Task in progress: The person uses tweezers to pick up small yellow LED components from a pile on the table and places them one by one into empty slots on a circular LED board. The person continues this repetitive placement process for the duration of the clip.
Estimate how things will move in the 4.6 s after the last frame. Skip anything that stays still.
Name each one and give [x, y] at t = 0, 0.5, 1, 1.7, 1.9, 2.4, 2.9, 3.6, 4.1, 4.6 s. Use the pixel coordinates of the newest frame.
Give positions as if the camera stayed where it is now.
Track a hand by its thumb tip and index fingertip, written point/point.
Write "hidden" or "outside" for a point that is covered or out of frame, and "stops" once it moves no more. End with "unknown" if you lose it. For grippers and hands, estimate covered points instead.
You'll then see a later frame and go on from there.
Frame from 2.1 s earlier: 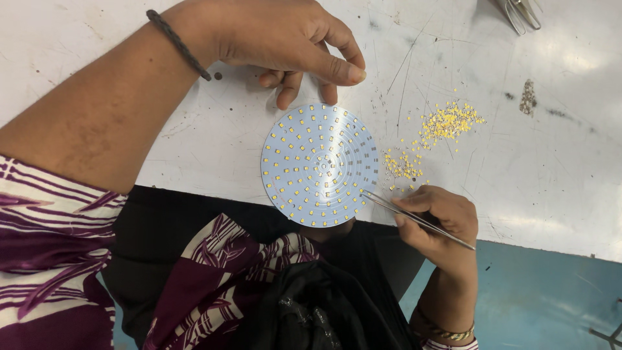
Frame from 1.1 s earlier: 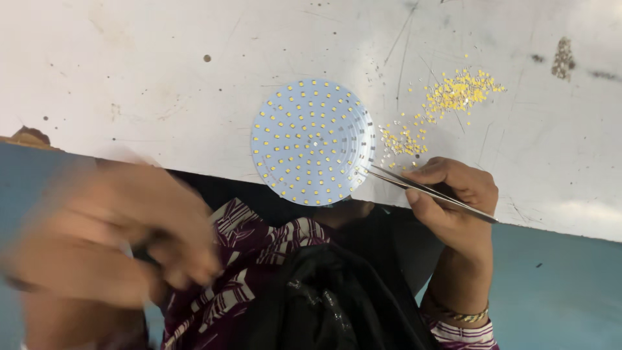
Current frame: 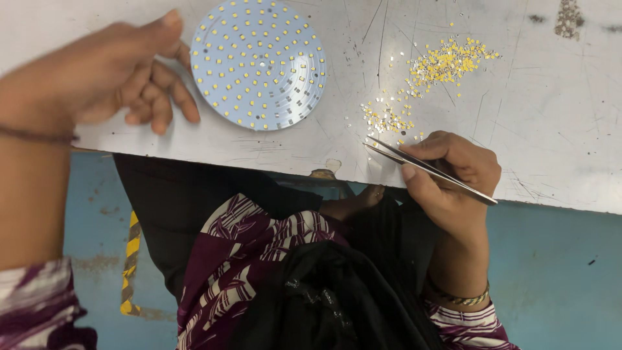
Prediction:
metal tweezers: [431, 172] [436, 166] [444, 160] [478, 144] [494, 118] [424, 169] [454, 137] [476, 44] outside [500, 114]
round LED circuit board: [259, 64] [251, 81] stops
pile of small yellow LEDs: [447, 64] [447, 64] [447, 64] [447, 64] [447, 64] [447, 64] [447, 64] [465, 25] [444, 40] [444, 40]
right hand: [406, 165]/[411, 153] [410, 159]/[415, 149] [415, 154]/[422, 147] [459, 125]/[464, 119] [482, 122]/[473, 104] [432, 174]/[401, 183] [475, 130]/[437, 138] [495, 30]/[459, 31] outside [525, 101]/[475, 109]

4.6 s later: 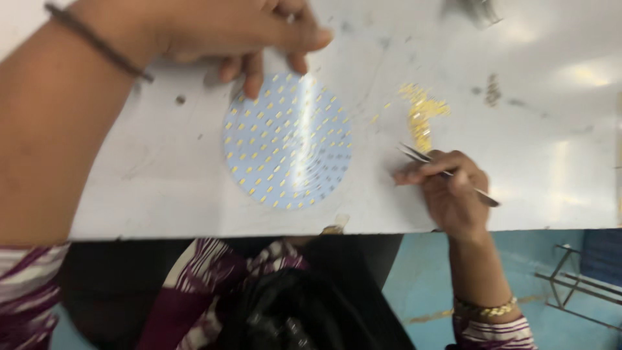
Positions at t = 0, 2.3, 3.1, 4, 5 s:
metal tweezers: [449, 175] [461, 178] [408, 249] [413, 235] [412, 235]
left hand: [325, 40]/[306, 42] [275, 43]/[269, 43] [314, 46]/[301, 35] [330, 68]/[310, 66] [329, 71]/[311, 63]
right hand: [468, 169]/[430, 167] [470, 169]/[452, 146] [393, 244]/[399, 230] [395, 220]/[402, 217] [393, 220]/[400, 216]

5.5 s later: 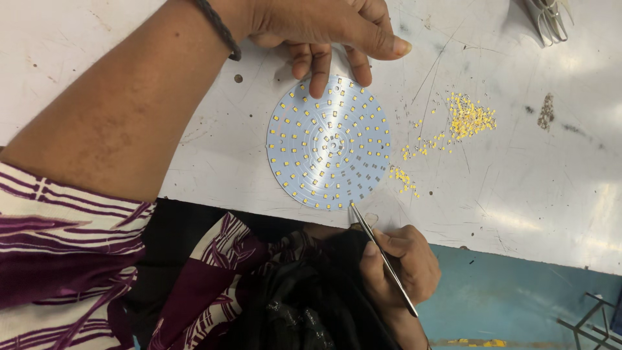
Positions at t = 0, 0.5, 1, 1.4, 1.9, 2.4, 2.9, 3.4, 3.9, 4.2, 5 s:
metal tweezers: [384, 260] [414, 248] [414, 234] [416, 233] [377, 231] [405, 235] [415, 227] [415, 228] [388, 214] [397, 215] [426, 204]
right hand: [369, 237]/[381, 239] [397, 222]/[405, 222] [401, 210]/[410, 211] [403, 211]/[410, 211] [360, 209]/[370, 208] [389, 211]/[395, 209] [403, 207]/[410, 206] [400, 207]/[406, 203] [368, 200]/[376, 196] [380, 199]/[386, 194] [412, 188]/[413, 182]

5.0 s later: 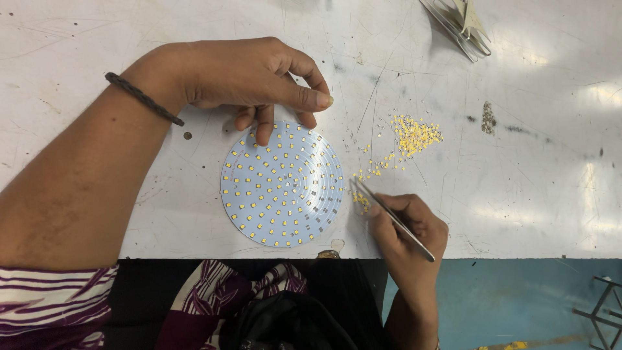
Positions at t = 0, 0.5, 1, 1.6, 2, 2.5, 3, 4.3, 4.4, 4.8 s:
metal tweezers: [394, 220] [393, 220] [398, 237] [343, 267] [403, 240] [397, 228] [397, 230] [396, 262] [393, 261] [362, 273]
right hand: [378, 207]/[379, 201] [375, 205]/[379, 199] [377, 220]/[379, 216] [323, 245]/[337, 244] [388, 221]/[389, 218] [381, 212]/[385, 207] [383, 215]/[386, 212] [381, 243]/[390, 244] [380, 241]/[389, 243] [345, 256]/[359, 256]

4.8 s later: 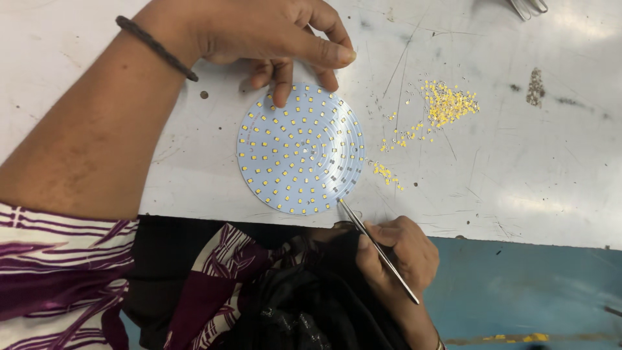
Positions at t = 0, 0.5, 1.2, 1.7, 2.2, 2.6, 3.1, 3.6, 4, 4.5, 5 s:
metal tweezers: [379, 251] [387, 253] [431, 244] [397, 234] [396, 236] [436, 236] [433, 238] [431, 234] [388, 238] [375, 237] [432, 227]
left hand: [345, 61]/[335, 51] [345, 57]/[337, 51] [346, 61]/[341, 56] [350, 60]/[340, 51] [347, 59]/[341, 54] [349, 60]/[344, 56] [348, 61]/[344, 57] [348, 61]/[343, 55] [352, 65]/[347, 58] [349, 68]/[344, 59] [356, 74]/[349, 66]
right hand: [362, 231]/[377, 233] [371, 232]/[384, 232] [419, 224]/[427, 224] [377, 220]/[389, 220] [377, 222]/[389, 219] [419, 219]/[426, 219] [415, 219]/[422, 221] [412, 219]/[421, 219] [370, 223]/[380, 221] [354, 221]/[366, 219] [417, 207]/[423, 206]

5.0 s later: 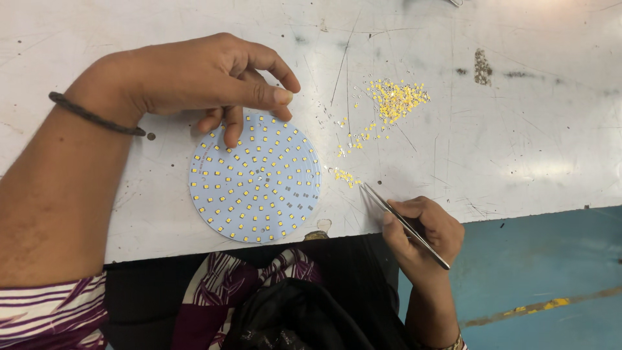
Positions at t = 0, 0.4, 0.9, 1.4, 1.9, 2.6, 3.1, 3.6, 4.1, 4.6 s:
metal tweezers: [406, 227] [405, 226] [399, 234] [373, 233] [356, 261] [353, 263] [413, 222] [390, 231] [394, 230] [358, 240]
right hand: [388, 210]/[395, 207] [388, 210]/[395, 205] [375, 217]/[382, 213] [347, 227]/[354, 218] [339, 244]/[350, 239] [332, 244]/[344, 243] [396, 203]/[402, 202] [371, 215]/[384, 216] [377, 213]/[386, 216] [335, 229]/[345, 223]

